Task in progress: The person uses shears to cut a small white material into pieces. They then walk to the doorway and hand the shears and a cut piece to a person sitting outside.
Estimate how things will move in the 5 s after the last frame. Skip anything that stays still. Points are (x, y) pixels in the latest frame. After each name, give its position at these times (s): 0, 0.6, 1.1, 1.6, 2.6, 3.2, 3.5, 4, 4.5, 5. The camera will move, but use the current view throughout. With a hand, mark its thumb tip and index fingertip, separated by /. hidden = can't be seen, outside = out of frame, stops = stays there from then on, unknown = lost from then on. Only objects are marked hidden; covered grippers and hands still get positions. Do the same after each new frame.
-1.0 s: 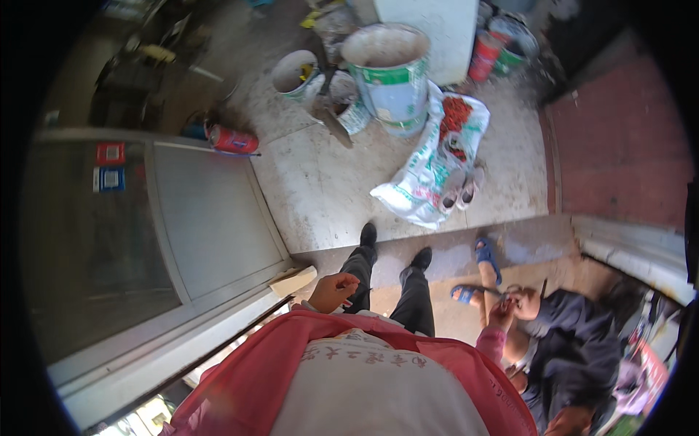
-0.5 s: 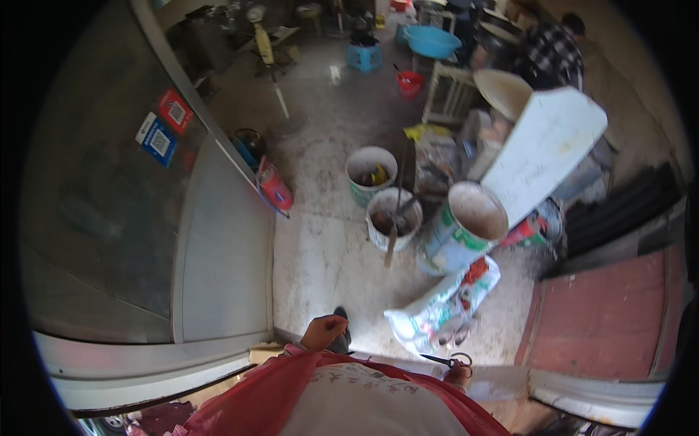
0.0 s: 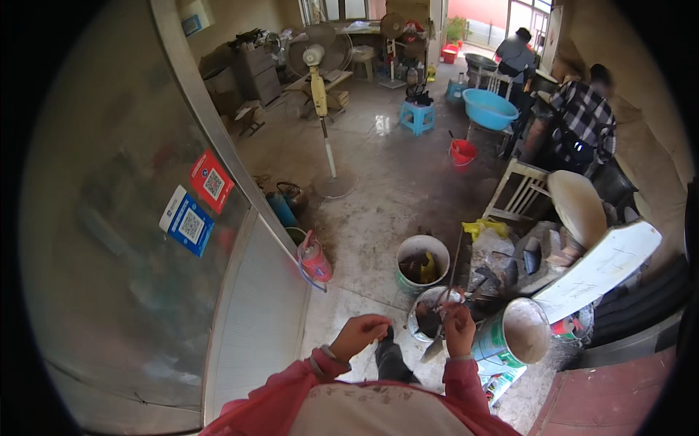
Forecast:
metal shears with reddish-brown handles: (450, 298) (377, 177) (387, 109) (391, 73) (378, 60) (363, 58) (351, 59) (319, 75) stops
small roll of tape: hidden (363, 187) (379, 117) hidden hidden (349, 58) (341, 55) (349, 58) (330, 53) (314, 50)
left hand: (384, 326)/(389, 323) (366, 173)/(375, 179) (386, 110)/(390, 114) (390, 75)/(392, 77) (378, 56)/(379, 57) (347, 58)/(348, 58) (339, 55)/(339, 56) (345, 60)/(350, 59) (332, 53)/(332, 55) (316, 52)/(313, 53)
right hand: (449, 317)/(450, 308) (383, 189)/(379, 180) (391, 121)/(388, 111) (401, 82)/(400, 82) (377, 64)/(378, 64) (368, 61)/(370, 62) (356, 61)/(358, 61) (324, 74)/(324, 75) (329, 60)/(326, 61) (316, 47)/(313, 47)

